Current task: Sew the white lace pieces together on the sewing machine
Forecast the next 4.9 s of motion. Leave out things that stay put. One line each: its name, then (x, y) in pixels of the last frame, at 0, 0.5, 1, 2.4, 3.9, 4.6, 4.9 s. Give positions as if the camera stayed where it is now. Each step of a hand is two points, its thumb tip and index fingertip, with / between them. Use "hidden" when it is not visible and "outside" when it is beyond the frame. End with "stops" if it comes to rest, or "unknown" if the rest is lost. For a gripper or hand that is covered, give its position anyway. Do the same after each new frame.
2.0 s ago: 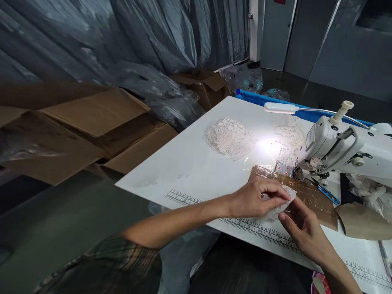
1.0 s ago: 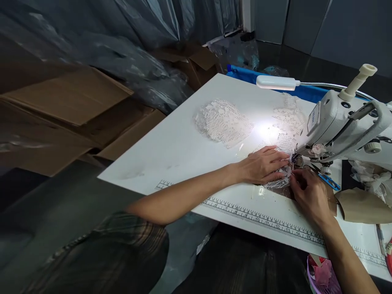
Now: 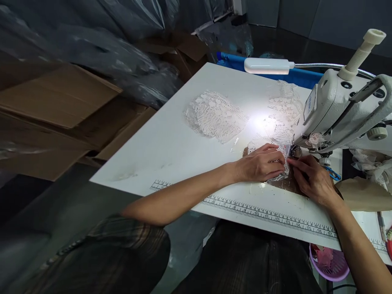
white lace piece: (273, 162) (269, 161) (271, 161) (272, 158) (271, 151) (272, 149) (273, 147)
left hand: (282, 169)/(282, 172) (283, 171)/(284, 172) (283, 169)/(284, 171) (284, 169)/(284, 170) (285, 163)/(285, 161) (283, 162)/(284, 159) (284, 163)/(288, 158)
right hand: (293, 169)/(286, 160) (295, 171)/(284, 160) (295, 172)/(285, 162) (295, 178)/(283, 171) (293, 178)/(282, 167) stops

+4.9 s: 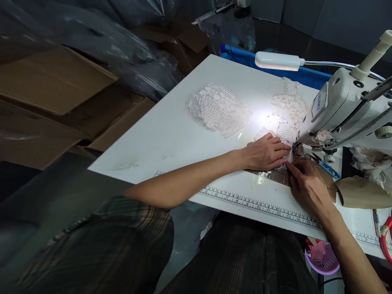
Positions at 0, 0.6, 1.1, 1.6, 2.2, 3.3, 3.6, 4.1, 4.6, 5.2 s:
white lace piece: (276, 144) (277, 141) (277, 138) (278, 136) (278, 134) stops
left hand: (286, 161)/(289, 156) (286, 156)/(289, 155) (286, 156)/(291, 156) (286, 157)/(292, 157) (286, 158)/(288, 160) (288, 146)/(288, 142) (289, 155)/(287, 158) (288, 157)/(292, 155) (289, 154)/(284, 155) (288, 157)/(284, 157)
right hand: (294, 174)/(283, 163) (293, 173)/(284, 162) (292, 172)/(284, 163) (294, 170)/(285, 162) (294, 169)/(285, 161) (312, 161)/(307, 162) (309, 162)/(304, 163) (309, 163)/(303, 164) (312, 162)/(306, 165) (308, 162)/(301, 159)

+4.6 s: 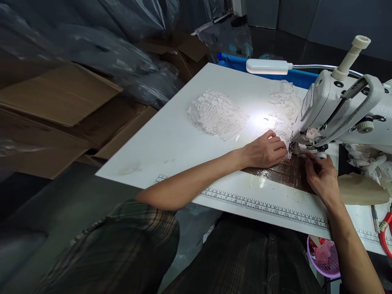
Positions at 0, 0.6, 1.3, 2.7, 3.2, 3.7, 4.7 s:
right hand: (307, 160)/(303, 163) (304, 160)/(298, 158) (301, 162)/(294, 154) (300, 164)/(293, 158) (300, 163)/(293, 158) (302, 164)/(294, 158) (297, 164)/(289, 153)

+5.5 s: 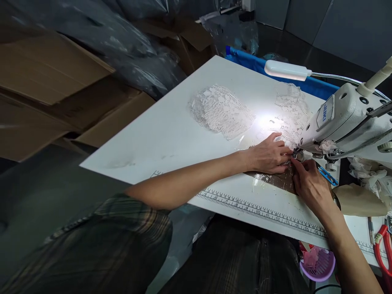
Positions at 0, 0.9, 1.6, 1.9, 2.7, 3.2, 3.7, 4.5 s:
white lace piece: (225, 113) (225, 113) (225, 113) (225, 113) (226, 113) (239, 127) (256, 160) (274, 179)
left hand: (287, 167)/(286, 161) (287, 166)/(290, 154) (283, 140)/(290, 136) (262, 137)/(262, 132) (236, 128)/(232, 133) (245, 139)/(239, 143) (261, 148)/(257, 149) (274, 163)/(274, 155)
right hand: (297, 172)/(290, 159) (310, 167)/(308, 165) (304, 173)/(303, 168) (305, 173)/(303, 166) (305, 172)/(302, 165) (305, 173)/(302, 167) (306, 172)/(301, 168) (292, 178)/(286, 165)

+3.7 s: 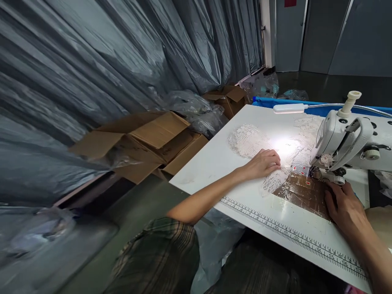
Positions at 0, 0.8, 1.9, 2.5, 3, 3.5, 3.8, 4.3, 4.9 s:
white lace piece: (276, 178) (289, 194) (289, 193) (291, 176) (292, 174) (292, 177) stops
left hand: (280, 167)/(277, 168) (289, 179)/(289, 172) (303, 184)/(301, 183) (308, 167)/(308, 160) (299, 182)/(298, 185) (299, 185)/(298, 186) (299, 183)/(299, 186) (299, 186)/(300, 190) (299, 188)/(301, 191)
right hand: (326, 189)/(322, 186) (308, 194)/(303, 181) (307, 190)/(306, 195) (304, 187)/(306, 178) (319, 188)/(311, 184) (312, 199)/(300, 195) (312, 199)/(300, 194) (312, 199)/(301, 196) (316, 191)/(305, 180)

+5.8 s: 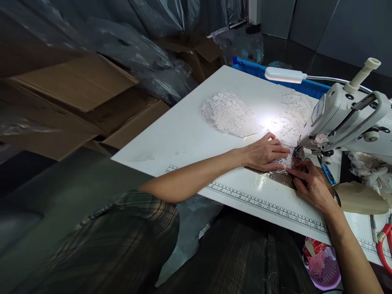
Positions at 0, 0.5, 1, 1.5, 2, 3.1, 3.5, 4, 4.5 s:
white lace piece: (279, 153) (279, 152) (279, 151) (279, 150) (280, 146) (280, 143) (280, 141) (281, 139) (282, 137)
left hand: (284, 168)/(288, 160) (282, 166)/(285, 160) (284, 166)/(287, 159) (285, 167)/(288, 160) (285, 162)/(293, 158) (287, 162)/(288, 163) (286, 163)/(286, 164) (287, 159)/(288, 157) (291, 163)/(291, 153)
right hand: (295, 176)/(284, 171) (295, 176)/(284, 171) (295, 176)/(282, 171) (295, 177)/(283, 170) (294, 174)/(284, 166) (296, 172)/(285, 167) (295, 173)/(284, 166) (296, 169)/(287, 159) (306, 168)/(298, 160)

